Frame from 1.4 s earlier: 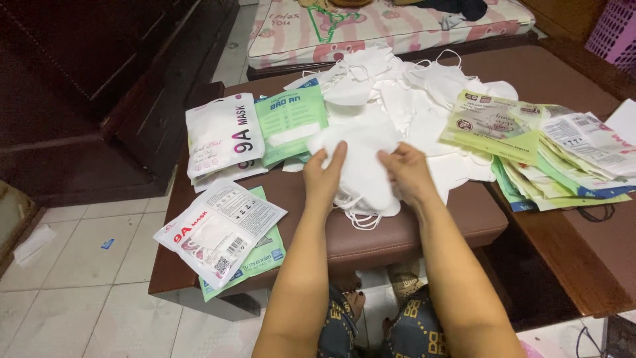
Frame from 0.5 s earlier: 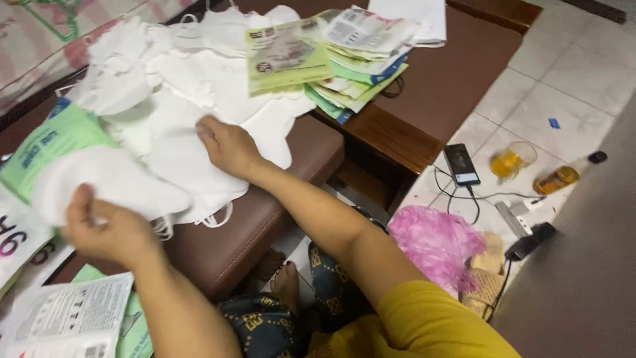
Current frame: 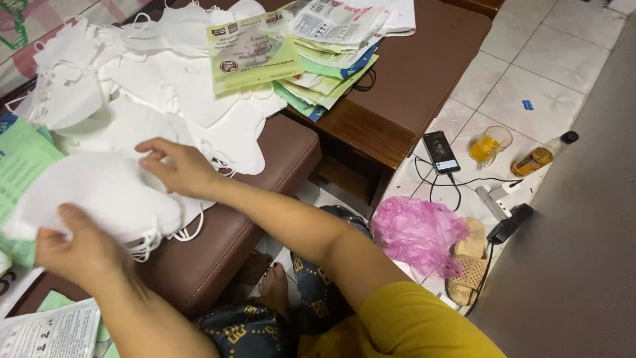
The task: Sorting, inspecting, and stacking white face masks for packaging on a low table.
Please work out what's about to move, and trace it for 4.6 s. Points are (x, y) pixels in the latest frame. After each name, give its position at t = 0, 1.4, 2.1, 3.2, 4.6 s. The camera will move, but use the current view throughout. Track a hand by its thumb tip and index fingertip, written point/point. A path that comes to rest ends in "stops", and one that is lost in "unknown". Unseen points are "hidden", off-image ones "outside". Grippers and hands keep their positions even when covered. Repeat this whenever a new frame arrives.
stack of white face masks: (97, 197) (71, 202) (74, 204) (59, 215) (71, 205)
white face mask: hidden (173, 203) (140, 147) hidden hidden
white face mask: hidden hidden hidden (183, 194) (211, 188)
left hand: (63, 207)/(73, 214) (43, 228)/(28, 213) (36, 210)/(36, 203) (38, 234)/(9, 223) (52, 213)/(46, 214)
right hand: (145, 166)/(138, 151) (173, 195)/(174, 187) (165, 131)/(164, 129) (180, 204)/(173, 173) (206, 189)/(199, 161)

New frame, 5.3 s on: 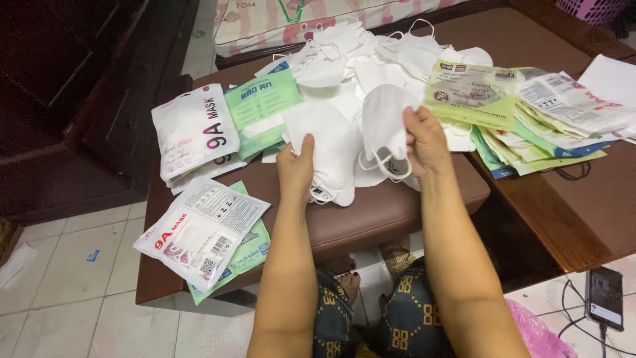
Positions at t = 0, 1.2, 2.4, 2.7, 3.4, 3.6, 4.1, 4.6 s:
stack of white face masks: (324, 147) (295, 131) (323, 156) (336, 155) (298, 142) (306, 149) (330, 160) (319, 153)
white face mask: hidden (377, 118) (364, 118) (344, 144) hidden hidden hidden hidden
white face mask: hidden hidden hidden hidden (368, 126) (369, 143) (337, 147) hidden
left hand: (311, 137)/(313, 140) (287, 131)/(286, 133) (316, 140)/(316, 137) (329, 141)/(319, 140) (278, 142)/(257, 121) (288, 146)/(293, 133) (313, 144)/(304, 143) (297, 138)/(291, 139)
right hand: (407, 107)/(413, 118) (382, 118)/(383, 117) (390, 115)/(388, 120) (366, 136)/(366, 141) (390, 126)/(395, 124) (399, 125)/(399, 123) (364, 152)/(366, 135) (373, 172)/(373, 165)

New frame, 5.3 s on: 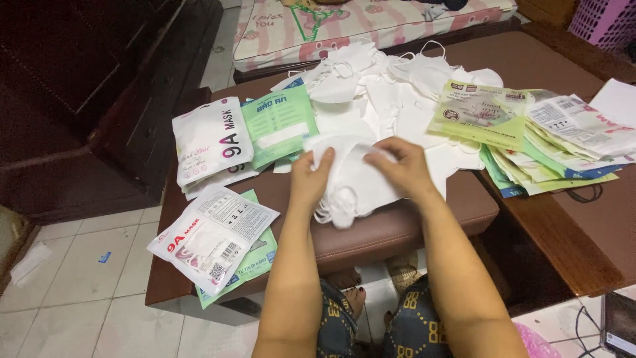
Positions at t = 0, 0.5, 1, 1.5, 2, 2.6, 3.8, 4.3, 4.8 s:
stack of white face masks: (338, 179) (330, 171) (302, 160) (338, 182) (342, 176) (332, 174) (333, 165) (328, 160) (362, 160)
white face mask: (363, 179) (335, 159) hidden hidden hidden hidden hidden hidden hidden
white face mask: hidden (375, 182) (361, 166) (357, 172) (346, 166) hidden hidden hidden hidden
white face mask: hidden hidden hidden hidden hidden (367, 127) (348, 152) hidden hidden
small bunch of white masks: hidden hidden hidden hidden hidden (426, 167) (426, 167) (420, 151) (372, 151)
left hand: (333, 152)/(332, 156) (315, 155)/(302, 155) (285, 149)/(274, 153) (326, 151)/(314, 154) (335, 159)/(321, 157) (319, 154)/(309, 157) (313, 154)/(280, 118) (313, 147)/(317, 134) (345, 142)/(350, 144)
right hand: (368, 158)/(372, 150) (373, 187)/(378, 164) (386, 164)/(384, 153) (372, 182)/(380, 182) (364, 171)/(369, 170) (389, 139)/(389, 140) (423, 166)/(458, 140) (443, 144)/(452, 138) (399, 144)/(389, 156)

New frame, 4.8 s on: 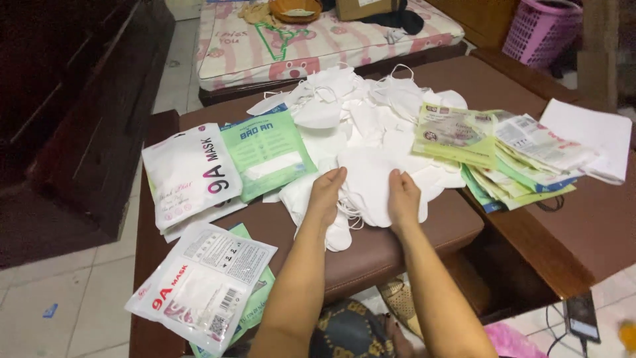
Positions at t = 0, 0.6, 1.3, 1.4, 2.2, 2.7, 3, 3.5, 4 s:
stack of white face masks: (360, 187) (365, 198) (356, 202) (355, 202) (352, 200) (355, 200) (370, 196) (356, 198) (351, 194)
left hand: (342, 169)/(345, 170) (351, 177)/(349, 178) (348, 184)/(345, 180) (347, 184)/(346, 180) (344, 184)/(343, 180) (346, 181)/(345, 177) (345, 175)/(350, 176) (349, 184)/(326, 152) (336, 186)/(341, 175)
right hand: (397, 170)/(388, 182) (400, 181)/(400, 180) (391, 181)/(384, 197) (388, 181)/(382, 196) (384, 182)/(379, 197) (387, 183)/(382, 195) (407, 181)/(399, 192) (386, 183)/(391, 173) (407, 181)/(408, 176)

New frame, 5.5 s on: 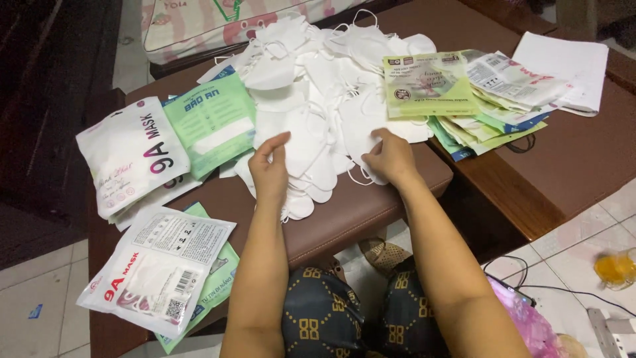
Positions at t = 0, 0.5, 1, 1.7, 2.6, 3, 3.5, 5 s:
stack of white face masks: (303, 154) (297, 160) (309, 164) (302, 161) (309, 182) (302, 189) (316, 183) (311, 176)
white face mask: (363, 129) (366, 135) (308, 146) hidden hidden hidden hidden hidden
white face mask: hidden hidden (365, 128) (358, 123) (312, 156) (298, 173) (313, 167) hidden
left hand: (282, 145)/(287, 134) (281, 148)/(282, 133) (296, 144)/(295, 142) (281, 142)/(276, 135) (285, 136)/(296, 135) (283, 128)/(315, 148) (280, 133)/(301, 137) (302, 144)/(301, 141)
right hand: (365, 159)/(374, 137) (375, 150)/(381, 138) (354, 154)/(350, 151) (365, 146)/(373, 128) (346, 165)/(343, 160) (334, 177)/(329, 174) (342, 156)/(345, 152) (317, 145)/(318, 139)

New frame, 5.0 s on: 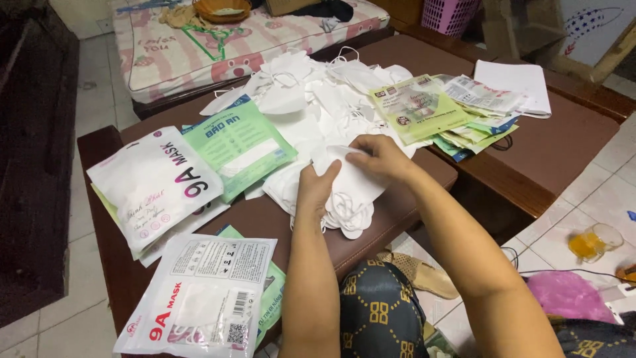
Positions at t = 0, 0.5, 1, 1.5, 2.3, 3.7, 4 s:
stack of white face masks: (346, 187) (338, 179) (343, 177) (335, 182) (333, 161) (333, 159) (345, 149)
white face mask: hidden (386, 154) (385, 149) (352, 165) (326, 149) hidden hidden
white face mask: hidden hidden hidden hidden (358, 154) (336, 142) (348, 134)
left hand: (339, 158)/(331, 158) (324, 160)/(286, 138) (327, 164)/(331, 152) (299, 147)/(317, 157) (319, 149)/(315, 146) (322, 150)/(319, 144) (339, 145)/(321, 136)
right hand: (351, 159)/(350, 154) (397, 170)/(389, 158) (395, 168)/(393, 161) (353, 156)/(347, 141) (363, 160)/(365, 153) (354, 152)/(349, 142) (349, 172)/(347, 160)

